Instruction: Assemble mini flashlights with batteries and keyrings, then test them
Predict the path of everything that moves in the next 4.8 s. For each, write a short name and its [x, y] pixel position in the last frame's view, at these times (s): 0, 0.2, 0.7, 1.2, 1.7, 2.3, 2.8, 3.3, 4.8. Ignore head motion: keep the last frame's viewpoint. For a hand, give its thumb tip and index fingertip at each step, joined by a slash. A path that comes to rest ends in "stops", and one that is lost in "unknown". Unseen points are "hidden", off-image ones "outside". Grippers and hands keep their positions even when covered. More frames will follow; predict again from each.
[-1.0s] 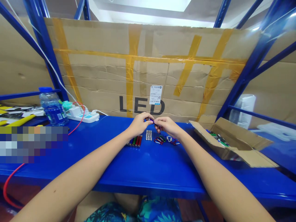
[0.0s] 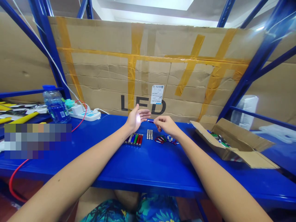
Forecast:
blue mini flashlight: [151, 121] [150, 121] [149, 121] [149, 121] [150, 122] [151, 121] [152, 121] [151, 121] [150, 128]
left hand: [138, 103]/[150, 111] [139, 103]/[150, 111] [139, 102]/[151, 111] [138, 102]/[151, 111] [139, 102]/[151, 111] [139, 103]/[151, 111] [138, 103]/[151, 111] [138, 103]/[151, 112] [145, 127]/[146, 127]
right hand: [154, 122]/[154, 124] [154, 122]/[154, 125] [155, 122]/[155, 125] [154, 123]/[154, 124] [154, 123]/[155, 126] [155, 122]/[156, 124] [156, 121]/[156, 124] [156, 121]/[156, 124] [154, 129]/[152, 128]

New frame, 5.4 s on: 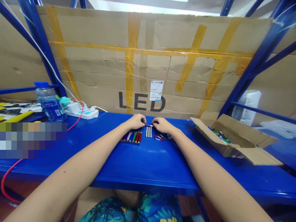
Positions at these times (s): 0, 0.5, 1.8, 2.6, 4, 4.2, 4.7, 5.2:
red mini flashlight: [140, 138] [140, 138] hidden [164, 125] [160, 124] [161, 123] [165, 120] [159, 123]
left hand: [144, 125]/[146, 125] [141, 127]/[142, 128] [147, 121]/[148, 122] [147, 131]/[151, 135] [145, 140]/[147, 141] [144, 141]/[146, 140] [147, 133]/[146, 133] [154, 122]/[156, 123]
right hand: [154, 124]/[151, 125] [149, 130]/[145, 133] [160, 136]/[156, 131] [166, 131]/[165, 131] [160, 128]/[157, 127] [159, 129]/[158, 127] [156, 119]/[157, 126] [154, 125]/[158, 130]

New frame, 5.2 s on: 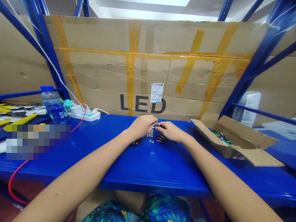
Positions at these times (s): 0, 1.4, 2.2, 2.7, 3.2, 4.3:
red mini flashlight: [160, 125] [162, 125] [162, 126] [164, 123] [161, 123] [149, 117]
left hand: [155, 124]/[157, 124] [149, 141]/[152, 144] [159, 124]/[161, 126] [152, 137]/[153, 139] [149, 140]/[150, 141] [149, 114]/[149, 114]
right hand: [155, 127]/[159, 132] [156, 127]/[156, 130] [158, 128]/[156, 131] [160, 125]/[158, 126] [158, 127]/[159, 127] [148, 128]/[148, 125]

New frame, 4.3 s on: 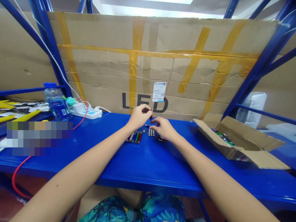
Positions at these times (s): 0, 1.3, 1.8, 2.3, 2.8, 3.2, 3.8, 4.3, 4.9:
red mini flashlight: [151, 115] [156, 119] [157, 122] [157, 121] [159, 122] [157, 124] [157, 123] [155, 114] [153, 114]
left hand: [152, 112]/[152, 112] [157, 121]/[158, 120] [157, 120]/[157, 123] [157, 121]/[159, 123] [158, 124]/[159, 125] [157, 123]/[156, 126] [157, 123]/[157, 126] [155, 116]/[156, 115] [154, 115]/[155, 114]
right hand: [150, 126]/[150, 124] [160, 120]/[160, 121] [159, 123]/[161, 127] [159, 123]/[163, 125] [160, 125]/[164, 127] [160, 124]/[162, 127] [160, 123]/[162, 126] [158, 124]/[162, 128] [161, 144]/[160, 144]

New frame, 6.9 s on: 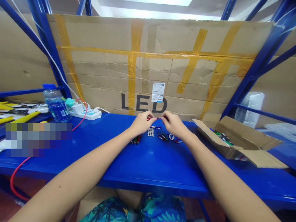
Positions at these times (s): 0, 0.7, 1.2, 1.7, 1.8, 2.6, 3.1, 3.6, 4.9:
left hand: [156, 118]/[154, 120] [156, 115]/[152, 122] [138, 101]/[152, 111] [138, 102]/[151, 111] [138, 102]/[152, 111] [139, 102]/[152, 112] stops
right hand: [163, 118]/[162, 120] [157, 122]/[159, 126] [161, 119]/[159, 123] [162, 119]/[161, 123] [161, 119]/[160, 123] stops

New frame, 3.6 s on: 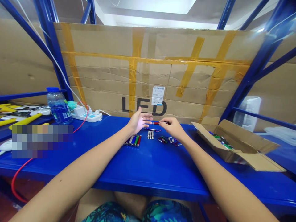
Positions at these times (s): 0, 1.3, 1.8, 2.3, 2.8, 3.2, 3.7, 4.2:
red mini flashlight: [155, 123] [156, 123] [156, 122] [155, 122] [155, 122] [152, 124] [152, 127] [151, 128]
left hand: [140, 106]/[152, 116] [141, 106]/[153, 116] [141, 106]/[153, 116] [156, 122]/[156, 119] [151, 122]/[151, 123] [148, 122]/[149, 124] [148, 125]/[149, 126] [148, 126]/[149, 127]
right hand: [160, 123]/[158, 126] [160, 122]/[159, 125] [159, 122]/[158, 124] [157, 122]/[155, 124] [161, 122]/[158, 124] [161, 124]/[157, 124] [161, 126]/[156, 127] [160, 128]/[152, 128]

